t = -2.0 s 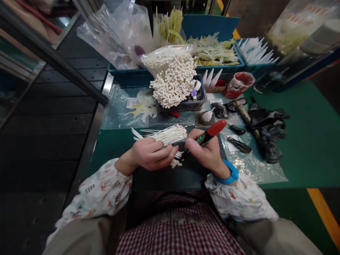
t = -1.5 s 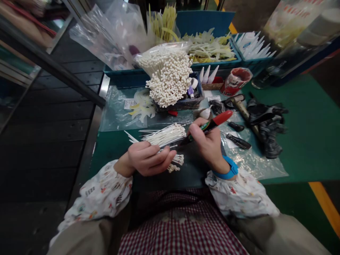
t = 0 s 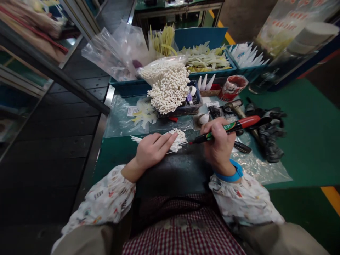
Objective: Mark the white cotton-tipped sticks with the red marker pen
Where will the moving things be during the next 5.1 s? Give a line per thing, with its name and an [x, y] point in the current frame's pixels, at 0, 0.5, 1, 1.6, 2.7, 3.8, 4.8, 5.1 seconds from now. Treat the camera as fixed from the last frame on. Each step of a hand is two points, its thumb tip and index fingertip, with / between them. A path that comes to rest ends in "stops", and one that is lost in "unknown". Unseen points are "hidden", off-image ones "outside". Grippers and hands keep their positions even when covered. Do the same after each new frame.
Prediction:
red-capped marker pen: [226, 130] [224, 129] [211, 134] [196, 140] [195, 138] [195, 138] [194, 139] [197, 137]
small bunch of white cotton-tipped sticks: hidden hidden [150, 140] [161, 152] [162, 149] [163, 147] [163, 146] [160, 141]
left hand: [169, 142]/[176, 135] [166, 140]/[171, 132] [158, 133]/[166, 133] [174, 144]/[176, 153] [172, 141]/[169, 154] [175, 144]/[169, 158] [174, 144]/[171, 157] [170, 140]/[172, 150]

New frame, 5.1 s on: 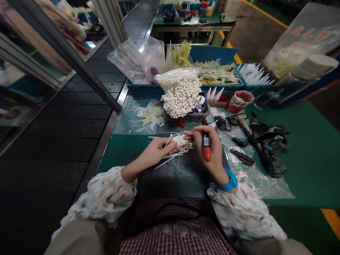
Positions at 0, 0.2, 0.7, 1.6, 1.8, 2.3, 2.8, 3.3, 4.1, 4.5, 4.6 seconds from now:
red-capped marker pen: [206, 142] [214, 156] [200, 159] [198, 144] [198, 141] [194, 144] [205, 162] [211, 161] [217, 161] stops
left hand: [179, 143]/[179, 152] [177, 141]/[177, 150] [178, 144]/[174, 155] [178, 144]/[178, 152] [171, 139]/[177, 136] [174, 138]/[176, 142] [174, 141]/[175, 145] [177, 142]/[176, 145] [161, 107]/[161, 99] [166, 100]/[164, 100] [164, 97]/[163, 99]
right hand: [193, 136]/[195, 132] [197, 147]/[195, 135] [184, 149]/[184, 149] [182, 141]/[187, 138] [184, 138]/[189, 137] [189, 138]/[189, 138] [189, 151]/[186, 148] [194, 149]/[193, 146] [199, 149]/[199, 145] [200, 150]/[199, 147] [200, 151]/[199, 148]

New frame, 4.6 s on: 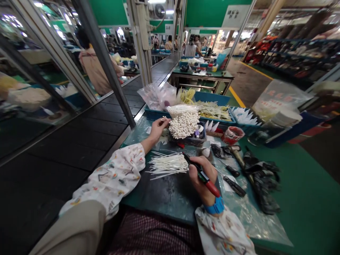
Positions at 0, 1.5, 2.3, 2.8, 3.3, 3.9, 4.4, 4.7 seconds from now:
red-capped marker pen: [202, 175] [200, 161] [195, 162] [194, 165] [194, 166] [195, 167] [202, 174] [194, 178]
small bunch of white cotton-tipped sticks: [165, 120] [171, 166] [168, 165] [166, 168] [167, 173] [166, 167] [165, 158] [166, 158]
left hand: [171, 121]/[170, 122] [181, 163]/[180, 166] [179, 161]/[176, 168] [179, 164]/[175, 172] [178, 168]/[177, 175] [179, 164]/[176, 170] [176, 154]/[174, 159] [177, 157]/[175, 162]
right hand: [191, 164]/[190, 162] [184, 156]/[192, 152] [180, 158]/[187, 152] [178, 160]/[183, 155] [177, 161]/[183, 157] [179, 160]/[184, 158] [189, 164]/[189, 153] [181, 166]/[182, 164]

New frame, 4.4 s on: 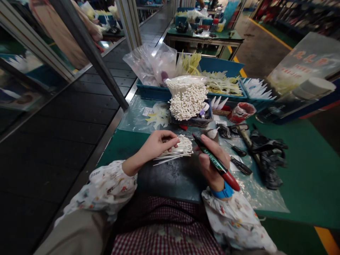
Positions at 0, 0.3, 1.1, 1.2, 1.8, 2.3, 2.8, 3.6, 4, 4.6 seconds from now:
red-capped marker pen: [216, 163] [204, 167] [217, 163] [216, 163] [214, 164] [212, 165] [225, 156] [208, 147] stops
small bunch of white cotton-tipped sticks: hidden hidden hidden hidden hidden [162, 93] [165, 122] [177, 143] stops
left hand: [181, 140]/[178, 145] [182, 143]/[179, 148] [179, 140]/[179, 138] [178, 141]/[180, 137] [174, 106]/[174, 99] [171, 93]/[169, 95] [170, 106]/[167, 110] [184, 143]/[181, 151] stops
right hand: [198, 151]/[199, 139] [187, 153]/[190, 152] [199, 148]/[202, 146] [199, 148]/[202, 146] [198, 150]/[199, 149] [196, 152]/[196, 151] [213, 143]/[217, 135] [191, 138]/[198, 134] [189, 139]/[196, 135] [188, 141]/[197, 137]

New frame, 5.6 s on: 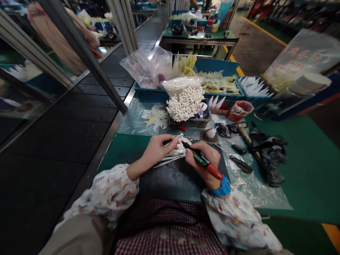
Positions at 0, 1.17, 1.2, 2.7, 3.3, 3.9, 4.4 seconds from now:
red-capped marker pen: [202, 161] [205, 147] [206, 147] [201, 161] [217, 158] [217, 161] [214, 162]
left hand: [180, 141]/[178, 147] [184, 146]/[181, 157] [184, 146]/[180, 157] [179, 143]/[176, 149] [180, 147]/[181, 142] [170, 108]/[170, 100] [175, 107]/[172, 104]
right hand: [187, 151]/[189, 151] [186, 143]/[194, 139] [186, 143]/[194, 139] [186, 152]/[190, 152] [201, 146]/[207, 143] [201, 148]/[207, 146] [199, 150]/[203, 148]

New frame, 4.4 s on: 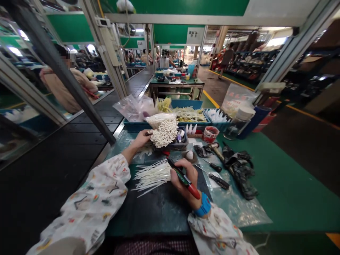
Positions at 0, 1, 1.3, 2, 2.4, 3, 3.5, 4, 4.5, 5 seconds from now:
red-capped marker pen: [184, 179] [191, 172] [184, 164] [184, 164] [185, 165] [183, 166] [183, 164] [185, 176] [183, 177] [182, 167]
small bunch of white cotton-tipped sticks: [150, 132] [141, 145] [157, 160] [160, 165] [161, 165] [160, 165] [159, 164] [154, 160] [155, 161] [158, 164]
left hand: [157, 135]/[155, 133] [144, 139]/[146, 144] [163, 158]/[164, 164] [166, 165]/[163, 176] [166, 165]/[164, 175] [167, 166]/[165, 175] [166, 165]/[162, 175] [160, 161]/[157, 170] [162, 162]/[159, 171] [165, 165]/[162, 173]
right hand: [173, 170]/[175, 167] [181, 163]/[183, 156] [174, 158]/[176, 154] [169, 161]/[176, 156] [170, 161]/[177, 156] [169, 162]/[174, 158] [168, 162]/[176, 159] [172, 169]/[174, 162] [169, 169]/[172, 169] [168, 162]/[173, 158]

